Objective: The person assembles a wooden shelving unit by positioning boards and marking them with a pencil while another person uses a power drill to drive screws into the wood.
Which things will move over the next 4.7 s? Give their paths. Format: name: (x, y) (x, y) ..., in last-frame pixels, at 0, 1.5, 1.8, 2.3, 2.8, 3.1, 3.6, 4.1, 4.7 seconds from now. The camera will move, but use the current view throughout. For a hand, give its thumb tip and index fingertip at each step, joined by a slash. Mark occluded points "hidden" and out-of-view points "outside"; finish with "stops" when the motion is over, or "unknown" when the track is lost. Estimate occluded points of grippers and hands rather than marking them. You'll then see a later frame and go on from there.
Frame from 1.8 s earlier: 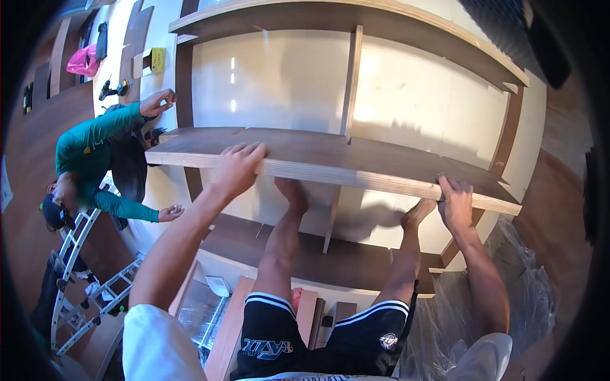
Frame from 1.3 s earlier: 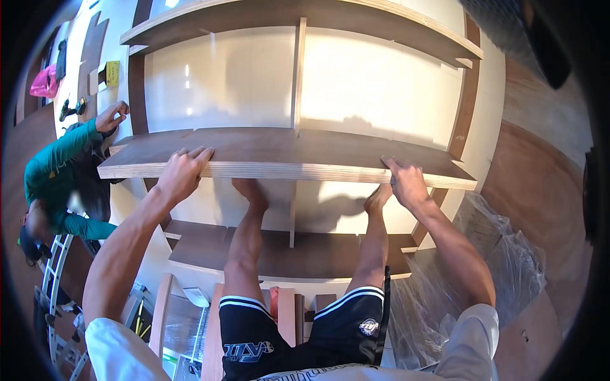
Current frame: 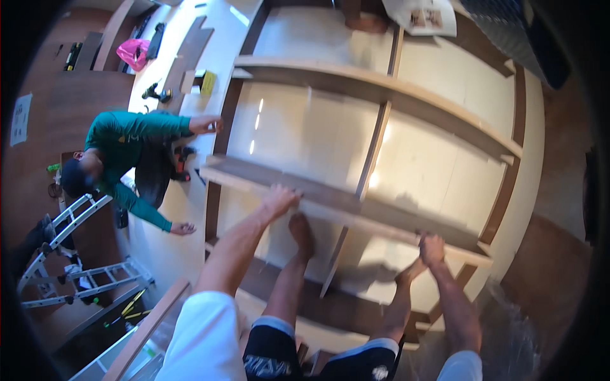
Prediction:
notched brown plywood shelf board: (348, 210) (329, 200) (335, 209) (374, 219) (370, 222) (369, 223) (364, 221) (359, 219) (321, 204)
left hand: (287, 200)/(298, 194) (310, 194)/(311, 194) (303, 202)/(306, 198) (308, 213)/(328, 199) (318, 213)/(336, 201) (311, 216)/(330, 203) (318, 209)/(335, 201) (338, 216)/(346, 198) (267, 309)/(257, 304)
right hand: (425, 244)/(420, 233) (424, 230)/(413, 216) (413, 238)/(403, 225) (424, 242)/(419, 231) (430, 244)/(426, 234) (428, 247)/(422, 238) (429, 244)/(426, 233) (429, 248)/(432, 229) (342, 237)/(345, 202)

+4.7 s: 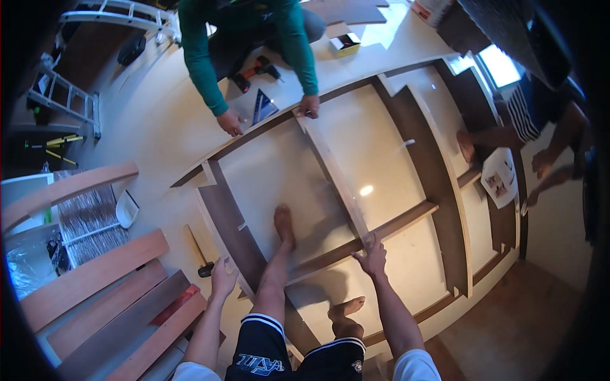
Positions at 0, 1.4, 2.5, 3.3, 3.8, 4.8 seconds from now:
notched brown plywood shelf board: (357, 219) (330, 164) (331, 168) (326, 147) (331, 157) (329, 155)
left hand: (237, 269)/(228, 256) (314, 124)/(299, 120) (314, 126)/(311, 126) (320, 126)/(306, 118) (318, 127)/(303, 122) (315, 124)/(302, 116)
right hand: (352, 256)/(375, 234) (344, 209)/(349, 184) (342, 210)/(347, 183) (320, 127)/(319, 124) (323, 130)/(323, 127) (324, 131)/(326, 126)

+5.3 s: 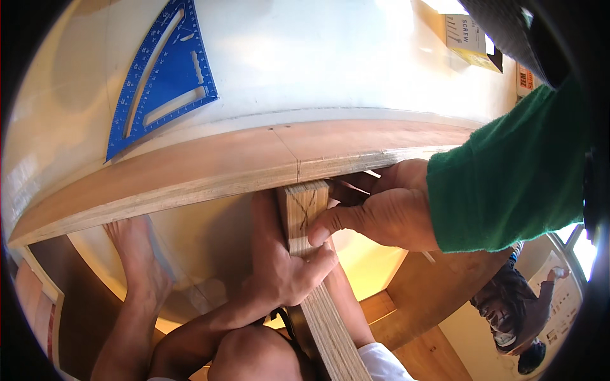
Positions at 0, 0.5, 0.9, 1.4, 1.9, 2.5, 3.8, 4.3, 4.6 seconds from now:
notched brown plywood shelf board: (324, 329) (322, 328) (319, 328) (335, 369) outside outside (327, 316) (328, 321) (327, 324)
black pencil: hidden hidden hidden hidden hidden hidden (394, 210) (377, 198) (374, 190)
left hand: (324, 243)/(294, 180) (329, 248)/(291, 180) (316, 226)/(282, 163) (327, 206)/(299, 157) (316, 199)/(290, 153) (151, 174)/(144, 152) (307, 180)/(270, 150) (300, 184)/(271, 154) (298, 186)/(270, 154)
right hand: (311, 188)/(322, 171) (311, 187)/(324, 168) (308, 175)/(324, 156) (393, 131)/(412, 102) (401, 135)/(399, 118) (396, 369)/(404, 369) (329, 188)/(341, 186) (316, 178)/(329, 176) (315, 173)/(328, 177)

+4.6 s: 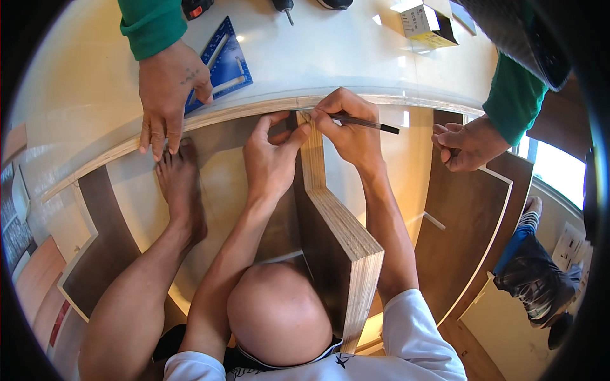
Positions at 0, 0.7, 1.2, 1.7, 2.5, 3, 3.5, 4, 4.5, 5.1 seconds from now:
black pencil: (356, 121) (353, 123) (353, 124) (350, 121) (374, 276) (370, 275) (370, 274) (369, 276) (368, 276) (362, 272)
left hand: (306, 126)/(288, 115) (304, 125)/(285, 114) (305, 125)/(283, 113) (301, 126)/(280, 113) (303, 138)/(281, 97) (308, 132)/(284, 101) (307, 129)/(281, 98) (307, 131)/(281, 99) (307, 130)/(279, 98) (304, 135)/(280, 95)
right hand: (316, 113)/(324, 115) (315, 115)/(322, 117) (315, 116)/(322, 117) (312, 117)/(319, 118) (324, 296)/(357, 227) (330, 290)/(356, 223) stops

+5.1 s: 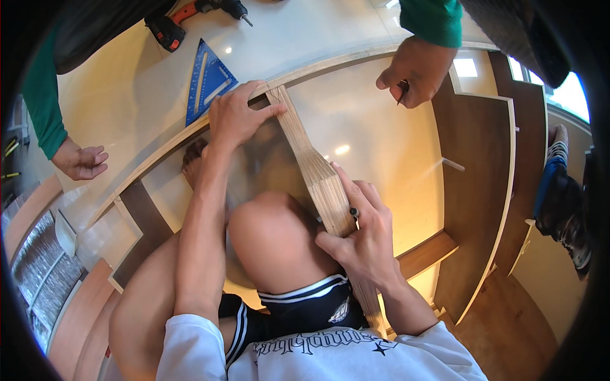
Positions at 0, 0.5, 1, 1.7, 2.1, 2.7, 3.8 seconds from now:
notched brown plywood shelf board: (335, 217) (343, 239) (339, 214) (338, 212) (343, 230) (341, 243) (349, 271)
black pencil: (354, 213) (340, 191) (363, 215) (353, 198) (343, 187) (333, 175) (286, 126)
left hand: (287, 108)/(260, 83) (266, 113)/(257, 82) (271, 113)/(266, 87) (277, 111)/(253, 95) (279, 124)/(252, 87) (279, 125)/(244, 86) (233, 93)/(219, 75)
right hand: (327, 233)/(335, 164) (319, 223)/(330, 158) (332, 230)/(337, 162) (323, 223)/(332, 160) (319, 215)/(332, 158) (313, 210)/(341, 162) (283, 201)/(312, 154)

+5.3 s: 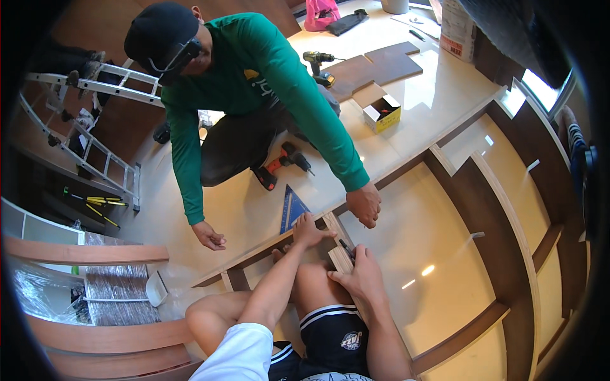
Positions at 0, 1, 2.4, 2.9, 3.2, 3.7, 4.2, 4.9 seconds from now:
notched brown plywood shelf board: (357, 291) (355, 302) (357, 298) (359, 296) (359, 297) (361, 300) (366, 290) (382, 291)
black pencil: (347, 249) (341, 247) (341, 246) (343, 246) (343, 247) (345, 246) (355, 247) (342, 191)
left hand: (336, 234)/(311, 215) (333, 234)/(311, 214) (333, 234)/(300, 215) (333, 238)/(299, 218) stops
right hand: (332, 275)/(354, 252) (330, 273)/(352, 252) (330, 273)/(351, 252) (332, 273)/(353, 253) (333, 273)/(353, 253) (333, 272)/(354, 252) (335, 265)/(361, 251) (336, 210)/(342, 198)

